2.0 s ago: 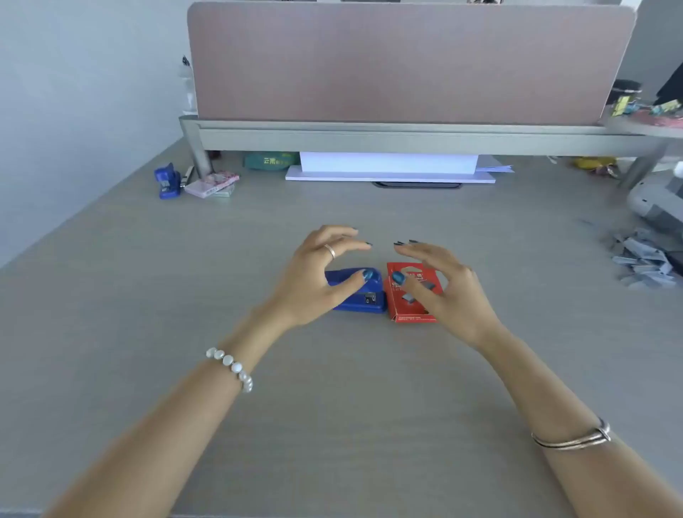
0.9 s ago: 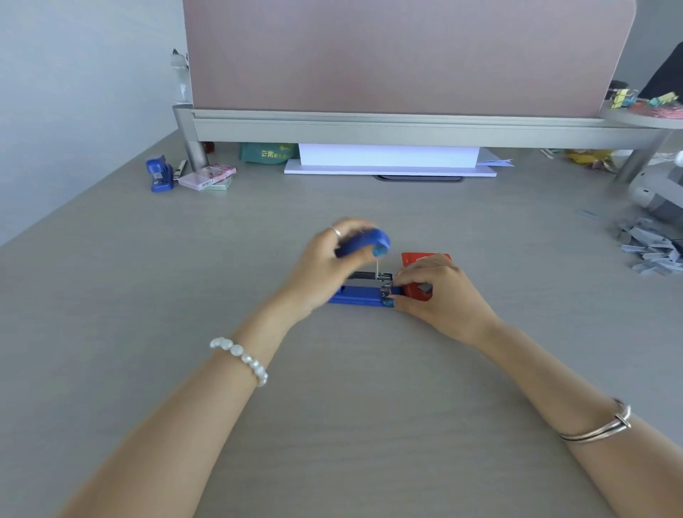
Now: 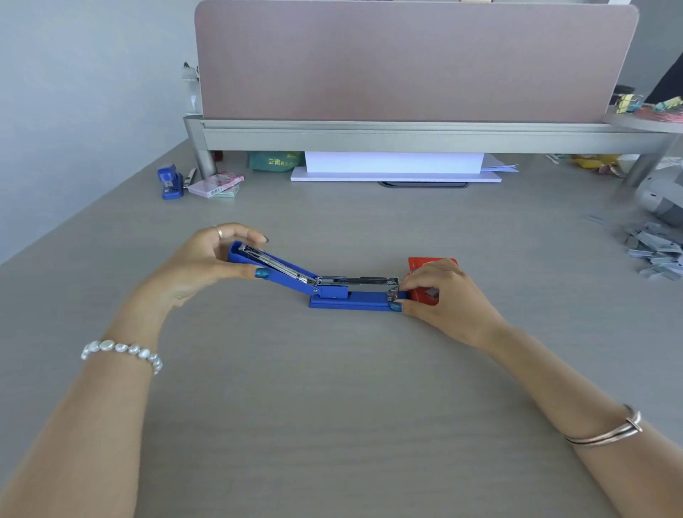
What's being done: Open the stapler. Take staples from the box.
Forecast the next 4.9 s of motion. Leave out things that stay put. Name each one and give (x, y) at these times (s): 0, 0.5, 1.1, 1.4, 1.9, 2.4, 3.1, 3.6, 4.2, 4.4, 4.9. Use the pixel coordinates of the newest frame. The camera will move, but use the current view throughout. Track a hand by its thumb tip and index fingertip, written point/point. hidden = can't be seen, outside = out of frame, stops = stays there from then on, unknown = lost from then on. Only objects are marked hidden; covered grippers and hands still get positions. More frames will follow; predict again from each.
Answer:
red staple box: (429, 281) (429, 281) (450, 271) (438, 260) (436, 282) (442, 276) (423, 258) (427, 258) (428, 266) (428, 269) (434, 266)
left hand: (266, 276)/(269, 246) (267, 302)/(276, 278) (356, 292)/(356, 254) (403, 278)/(417, 231) (418, 287)/(433, 268) (403, 255)/(387, 252) (397, 260)/(407, 269) (402, 270)/(412, 269) (395, 262)/(399, 265) (388, 261)/(398, 262) (381, 245)/(390, 248)
right hand: (396, 303)/(395, 292) (399, 304)/(402, 294) (425, 289)/(440, 251) (420, 278)/(416, 238) (427, 298)/(408, 274) (430, 289)/(414, 266) (443, 277)/(418, 244) (450, 278)/(423, 239) (436, 281)/(420, 250) (433, 287)/(418, 255) (423, 288)/(418, 259)

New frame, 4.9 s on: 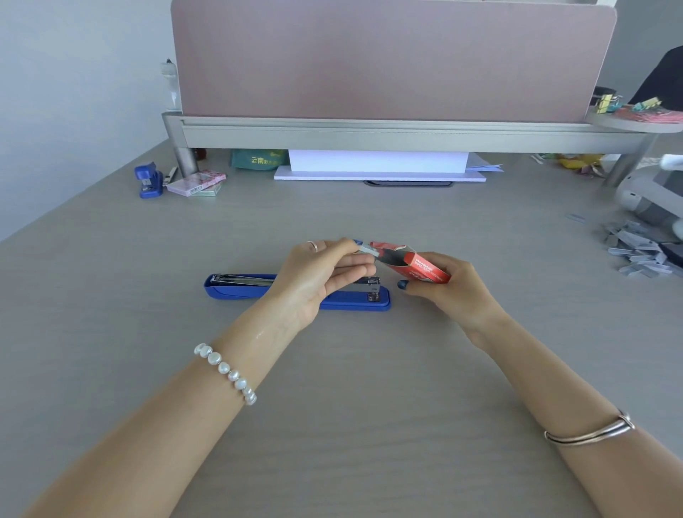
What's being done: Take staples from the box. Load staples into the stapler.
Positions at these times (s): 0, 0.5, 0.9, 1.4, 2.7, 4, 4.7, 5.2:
blue desk stapler: (296, 292) (296, 292) (296, 292) (296, 292) (296, 292) (303, 293) (306, 293) (309, 294)
red staple box: (412, 264) (432, 280) (408, 284) stops
silver staple strip: (367, 250) (362, 251) (372, 263) (373, 262) (306, 256) (340, 276) (341, 278) (345, 280)
left hand: (357, 243)/(367, 246) (354, 233)/(358, 250) (364, 245)/(364, 267) (363, 250)/(369, 268) (298, 247)/(303, 257) (332, 272)/(345, 262) (330, 269)/(345, 263) (332, 283)/(345, 262)
right hand: (402, 287)/(397, 257) (418, 310)/(419, 267) (389, 275)/(398, 230) (387, 271)/(378, 253) (383, 276)/(375, 274) (377, 294)/(369, 284) (376, 296)/(371, 282) (375, 296)/(370, 274)

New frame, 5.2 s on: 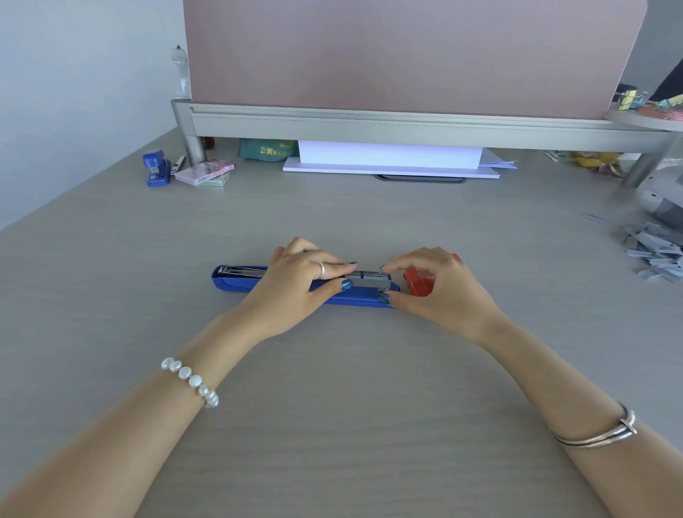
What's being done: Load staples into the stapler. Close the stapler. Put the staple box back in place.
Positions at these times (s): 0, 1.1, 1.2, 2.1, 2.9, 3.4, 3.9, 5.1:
blue desk stapler: (320, 288) (322, 286) (325, 287) (356, 283) (360, 287) (358, 284) (357, 284) (333, 287)
red staple box: (424, 281) (424, 281) (424, 281) (424, 281) (424, 281) (424, 281) (436, 277) (428, 260)
left hand: (341, 278)/(356, 257) (272, 251)/(261, 172) (293, 249)/(267, 172) (365, 277)/(385, 248) (364, 281)/(383, 259) (363, 278)/(377, 242) (369, 287)/(379, 251) (452, 290)/(400, 250)
right hand: (386, 293)/(382, 270) (390, 300)/(386, 280) (389, 299)/(386, 282) (388, 303)/(389, 289) (385, 303)/(393, 287) (423, 285)/(423, 248) (419, 293)/(409, 265) (429, 251)/(421, 244)

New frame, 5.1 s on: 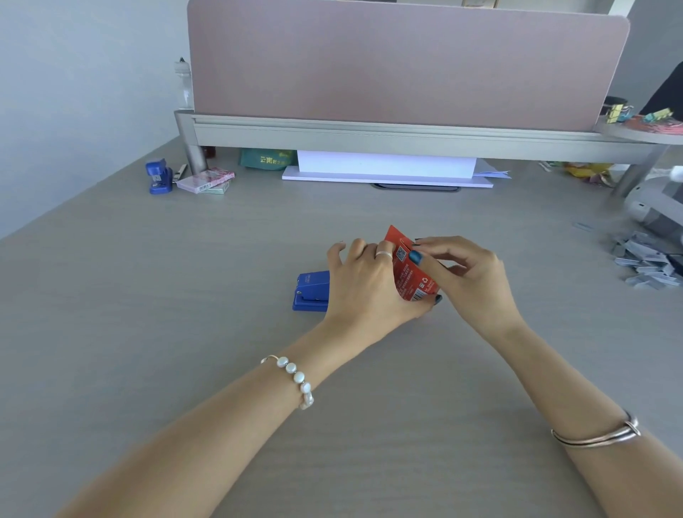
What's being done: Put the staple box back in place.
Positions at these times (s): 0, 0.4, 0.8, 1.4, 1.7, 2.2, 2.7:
blue desk stapler: (318, 293) (318, 293) (345, 289) (344, 286) (344, 280) (345, 234) (351, 190)
red staple box: (412, 266) (416, 255) (421, 285) (428, 291) (423, 289) (415, 248) (407, 205)
left hand: (442, 296)/(394, 257) (431, 288)/(390, 240) (346, 294)/(351, 267) (343, 294)/(352, 267) (337, 289)/(349, 263) (337, 249)/(345, 230) (336, 206)/(347, 193)
right hand: (421, 258)/(413, 252) (427, 266)/(419, 240) (412, 308)/(410, 286) (430, 321)/(417, 281) (448, 321)/(430, 301) (429, 277)/(419, 262) (417, 227)/(409, 217)

